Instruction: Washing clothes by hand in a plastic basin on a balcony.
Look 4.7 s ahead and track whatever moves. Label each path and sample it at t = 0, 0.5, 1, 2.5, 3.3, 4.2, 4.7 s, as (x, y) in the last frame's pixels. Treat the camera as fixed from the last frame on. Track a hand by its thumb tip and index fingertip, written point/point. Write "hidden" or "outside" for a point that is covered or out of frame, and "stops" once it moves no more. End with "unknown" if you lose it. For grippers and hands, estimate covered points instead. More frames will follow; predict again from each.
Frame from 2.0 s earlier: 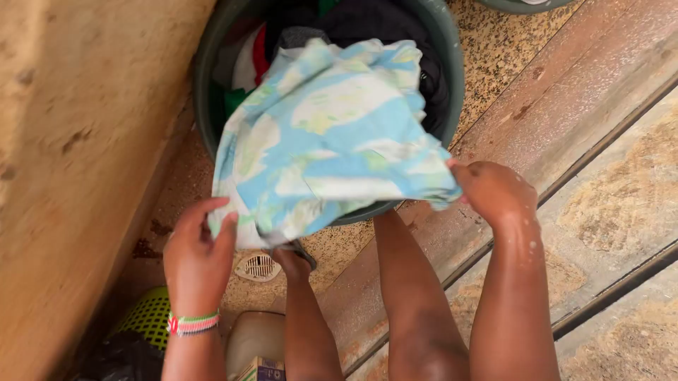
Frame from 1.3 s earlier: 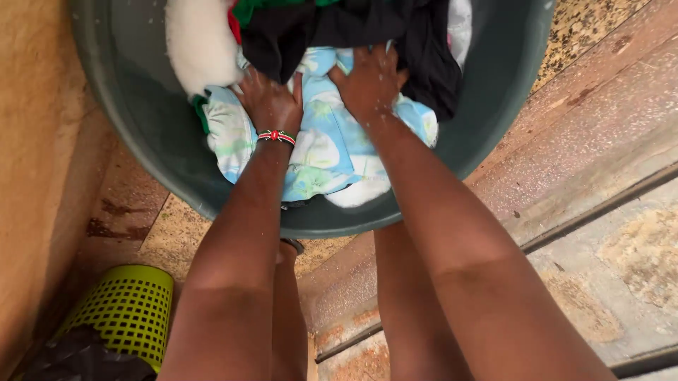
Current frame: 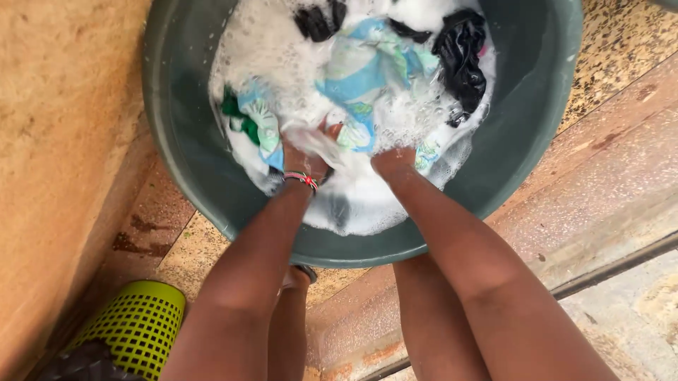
blue, green and white patterned cloth: (366, 79) (368, 82) (367, 95) (362, 83) (300, 129) (300, 129) (346, 58)
left hand: (337, 158)/(334, 121) (300, 130)/(257, 119) (325, 136)/(304, 130) (333, 155)/(319, 136) unknown
right hand: (373, 145)/(379, 115) (361, 148)/(382, 111) (373, 145)/(370, 135) (432, 77)/(379, 68) (379, 156)/(371, 159) (384, 124)/(397, 114) (345, 112)/(362, 41)

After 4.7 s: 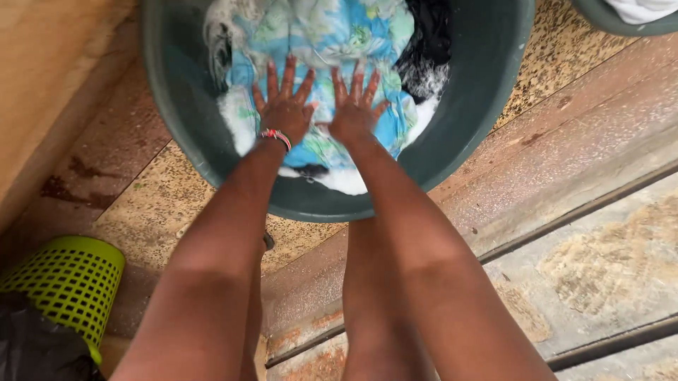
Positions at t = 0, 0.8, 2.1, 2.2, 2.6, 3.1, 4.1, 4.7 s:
blue, green and white patterned cloth: (321, 74) (317, 73) (330, 27) stops
left hand: (313, 110)/(312, 73) (300, 100)/(294, 86) outside outside outside outside unknown
right hand: (316, 126)/(335, 65) (315, 128)/(321, 101) outside outside outside outside outside unknown

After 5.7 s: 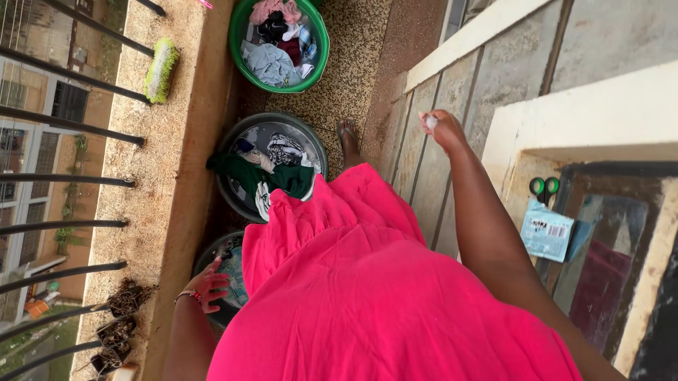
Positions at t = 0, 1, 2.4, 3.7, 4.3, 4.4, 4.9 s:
left hand: (218, 258)/(227, 272) (261, 179)/(265, 192) (375, 30)/(376, 29) outside outside outside outside
right hand: (419, 114)/(423, 119) (405, 99)/(412, 101) outside outside outside outside outside

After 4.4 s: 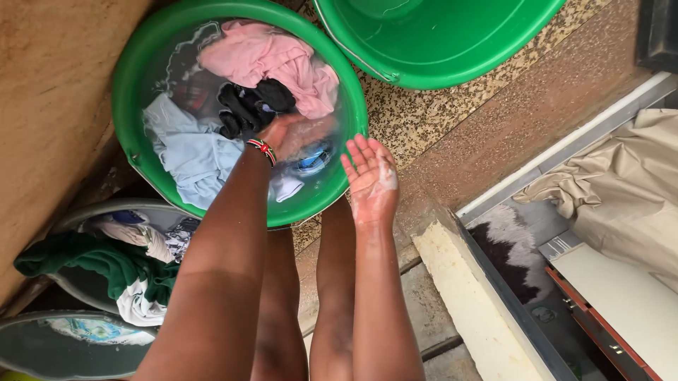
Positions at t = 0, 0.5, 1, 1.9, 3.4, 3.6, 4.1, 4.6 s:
light blue garment: (191, 153) (191, 153) (244, 117) (280, 117) (252, 90) (232, 100) (238, 98) (255, 106)
small black garment: (254, 104) (254, 104) (278, 51) (291, 99) stops
white Reebok sock: hidden hidden hidden (288, 63) (288, 63) (283, 32) (236, 25) (236, 25)
left hand: (304, 114)/(325, 117) (362, 132)/(352, 167) (246, 107)/(212, 76) (255, 63)/(256, 60) (253, 47)/(232, 21) (249, 58)/(228, 33) (293, 98)/(272, 77) (249, 130)/(232, 96)
right hand: (383, 152)/(372, 140) (346, 121)/(328, 99) (269, 89)/(285, 38) outside (317, 28)/(321, 23) (293, 48)/(305, 16) (261, 103)/(252, 78) (276, 102)/(272, 87)

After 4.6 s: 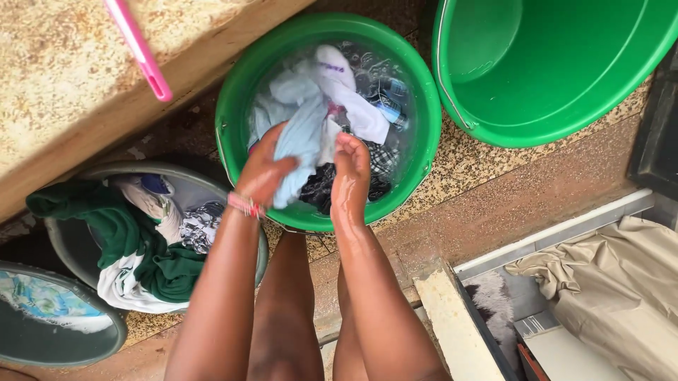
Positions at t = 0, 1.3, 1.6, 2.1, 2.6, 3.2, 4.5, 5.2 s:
light blue garment: (297, 132) (320, 186) (321, 162) (343, 110) (369, 95) (323, 168) (326, 204) (354, 212)
left hand: (305, 162)/(297, 123) (350, 257)/(367, 215) (308, 133)/(299, 147) (272, 87)/(294, 83) (296, 93)/(288, 78) (308, 242)/(292, 211) (291, 319)/(327, 313) (376, 166)/(383, 164)
right hand: (340, 149)/(340, 135) (333, 135)/(318, 111) (338, 136)/(326, 127) (433, 122)/(408, 87) (348, 149)/(349, 150) (328, 129)/(288, 118) (310, 192)/(290, 185) (335, 248)/(338, 263)

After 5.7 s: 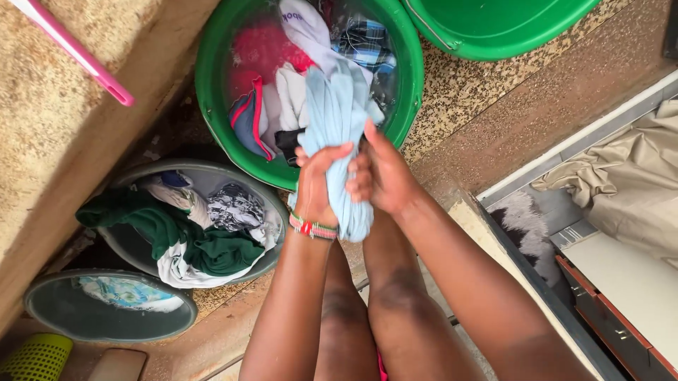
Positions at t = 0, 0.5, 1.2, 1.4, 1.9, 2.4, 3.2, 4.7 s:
light blue garment: (339, 148) (311, 163) (309, 214) (317, 228) (341, 237) (435, 202) (457, 31) hidden
white Reebok sock: (310, 34) (310, 34) (310, 34) (310, 34) (310, 34) (310, 34) (310, 34) outside
left hand: (344, 144)/(350, 155) (341, 189)/(355, 204) (277, 175)/(271, 116) (309, 175)/(305, 122) (294, 159)/(298, 189) (373, 151)/(337, 139) (452, 7)/outside (340, 26)/(336, 8)
right hand: (386, 135)/(340, 140) (293, 156)/(270, 169) (295, 227)/(272, 229) (289, 240)/(280, 245) (304, 246)/(298, 242) (509, 178)/(493, 156) outside (340, 54)/(347, 37)

